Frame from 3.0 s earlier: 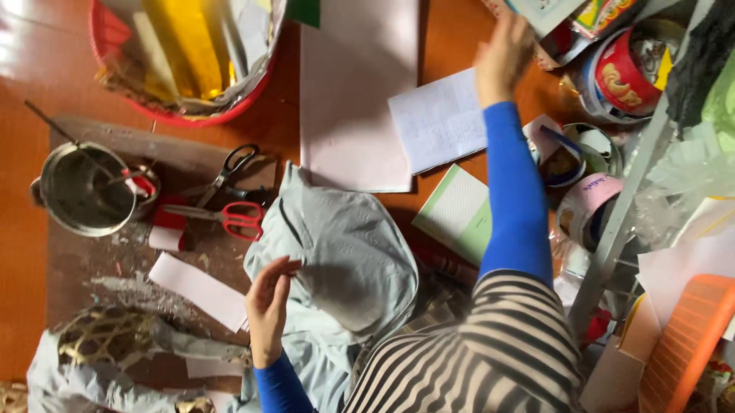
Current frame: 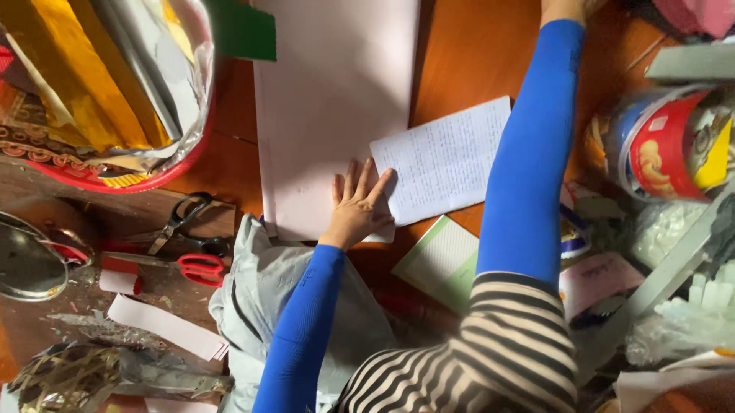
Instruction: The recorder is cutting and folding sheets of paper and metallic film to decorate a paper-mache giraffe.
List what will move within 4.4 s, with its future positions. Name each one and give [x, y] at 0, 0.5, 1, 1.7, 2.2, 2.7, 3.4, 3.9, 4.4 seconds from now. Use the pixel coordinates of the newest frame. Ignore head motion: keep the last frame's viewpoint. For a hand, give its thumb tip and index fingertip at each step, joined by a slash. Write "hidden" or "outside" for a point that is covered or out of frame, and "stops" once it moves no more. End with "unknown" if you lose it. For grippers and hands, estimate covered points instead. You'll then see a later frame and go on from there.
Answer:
left hand: [390, 221]/[390, 170] [388, 212]/[388, 162] [377, 210]/[373, 160] [372, 221]/[369, 195] [337, 310]/[339, 293] [333, 312]/[336, 294] [335, 316]/[338, 298] stops

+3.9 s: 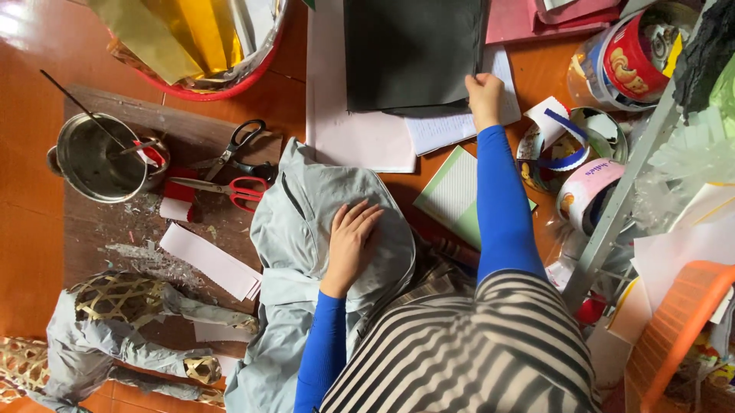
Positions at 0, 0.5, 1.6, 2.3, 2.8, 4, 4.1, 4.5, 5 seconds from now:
folded stack of black paper: [413, 53] [409, 55] [432, 53] [459, 58] [457, 60] [459, 56] stops
left hand: [376, 229]/[382, 210] [375, 233]/[379, 213] [384, 151]/[373, 121] [375, 102]/[375, 81] [373, 102]/[376, 81] [368, 100]/[376, 80] stops
right hand: [470, 74]/[474, 77] [460, 65]/[459, 67] [412, 78]/[417, 84] [385, 88]/[382, 90] [382, 91]/[382, 89] [383, 88]/[384, 87] [383, 91]/[386, 85] [381, 99]/[383, 95] [386, 97]/[388, 98]

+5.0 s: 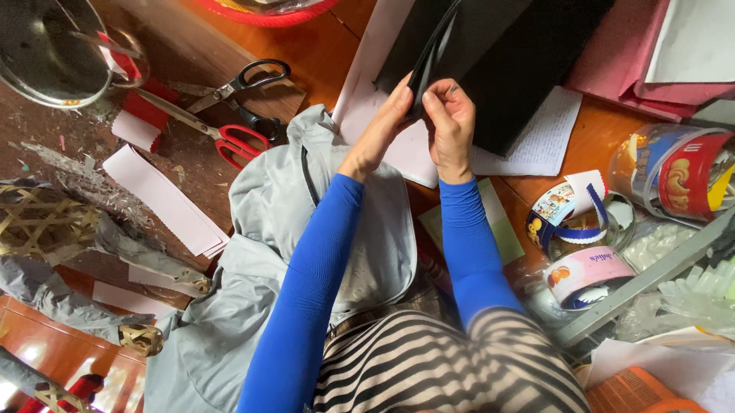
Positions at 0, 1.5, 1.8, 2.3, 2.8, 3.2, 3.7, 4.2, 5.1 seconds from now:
folded stack of black paper: [505, 60] [457, 23] outside outside outside outside outside [488, 17] outside
large black paper sheet: hidden outside outside [146, 34] [267, 64] [250, 85] [245, 35] outside outside
left hand: [406, 92]/[420, 69] [368, 67]/[389, 55] [337, 71]/[345, 39] [273, 180]/[273, 168] [204, 140]/[212, 105] [178, 124]/[163, 87] unknown
right hand: [428, 94]/[430, 96] [668, 93]/[687, 68] outside [86, 266]/[88, 227] [358, 255]/[344, 239] [442, 59]/[433, 57] [460, 74]/[458, 74] [431, 94]/[436, 82] outside

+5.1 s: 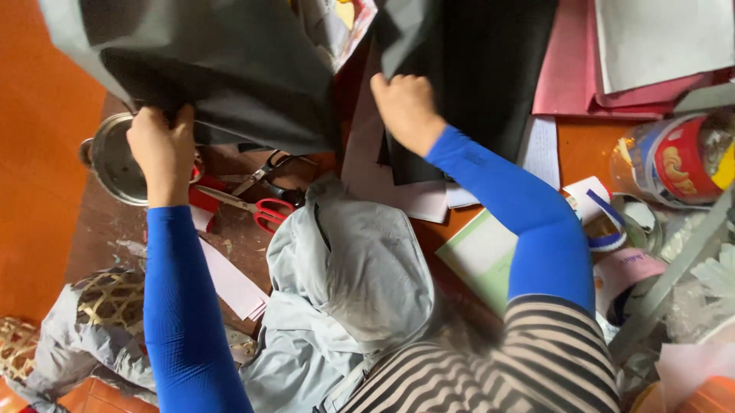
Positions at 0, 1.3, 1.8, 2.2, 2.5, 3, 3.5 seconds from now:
folded stack of black paper: [477, 75] [584, 83] [684, 31] [726, 27] [703, 24] [687, 24] [659, 27]
large black paper sheet: [207, 69] [268, 29] [272, 11] [254, 64] stops
left hand: [187, 109]/[171, 114] [210, 23]/[225, 14] [264, 38]/outside [248, 58]/outside [251, 68]/[212, 14] [385, 195]/[388, 169] [422, 212]/[420, 195]
right hand: [385, 90]/[387, 87] [659, 76]/[698, 47] [567, 49]/[610, 7] [625, 34]/[634, 15] [613, 31]/[626, 14] [615, 36]/[628, 31] [574, 72]/[581, 68]

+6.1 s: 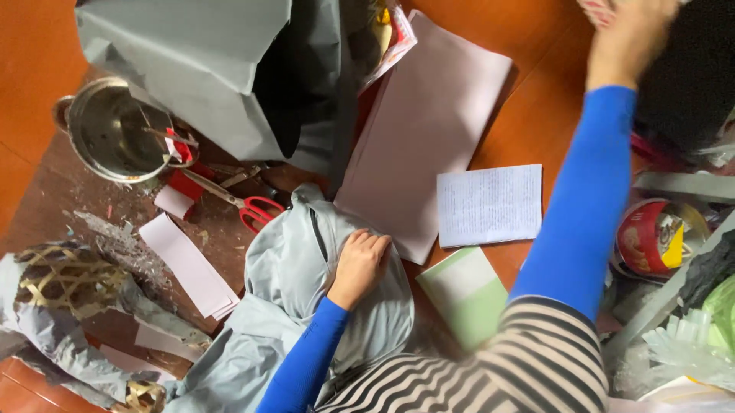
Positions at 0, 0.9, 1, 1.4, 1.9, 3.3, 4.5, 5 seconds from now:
large black paper sheet: [230, 69] [230, 69] [230, 69] [230, 69] [230, 69] [230, 69] [520, 2] outside
red basket of foil and paper: [379, 40] [364, 51] [378, 49] [398, 55] [482, 68] [540, 56] stops
stack of pale pink paper: [419, 132] [419, 132] [419, 132] [419, 132] [419, 132] [426, 155] [434, 194] [434, 194]
handwritten notebook: [489, 205] [489, 205] [489, 205] [489, 205] [489, 205] [478, 208] [473, 229] [473, 229]
red and cream patterned box: [599, 11] [644, 57] stops
left hand: [387, 249]/[388, 242] [388, 249]/[389, 237] [388, 249]/[388, 238] [389, 247]/[389, 240] [386, 247]/[386, 243] [390, 246]/[387, 243] [388, 244]/[387, 238] [404, 285]/[406, 276]
right hand: [621, 2]/[627, 2] [366, 77]/[354, 71] [381, 79]/[367, 70] [391, 103]/[384, 99] [458, 115]/[448, 115] [475, 141]/[484, 133] [426, 18]/[437, 4] [484, 17]/[487, 6]

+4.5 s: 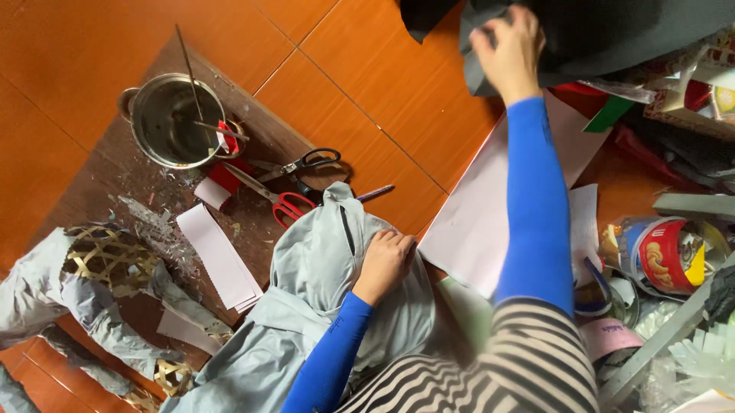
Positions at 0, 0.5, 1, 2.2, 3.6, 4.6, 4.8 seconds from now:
large black paper sheet: [586, 37] [583, 51] [385, 105] outside [246, 395] outside [113, 366]
paper-mache giraffe with woven frame: [75, 275] [75, 275] [75, 275] [60, 294] outside outside hidden
left hand: [413, 249]/[412, 243] [425, 292]/[427, 283] [351, 328]/[354, 316] [150, 329]/[139, 309] [281, 315]/[277, 296] outside outside
right hand: [481, 40]/[492, 29] [534, 48]/[538, 38] outside [371, 278]/[380, 274] [353, 273]/[355, 272] unknown

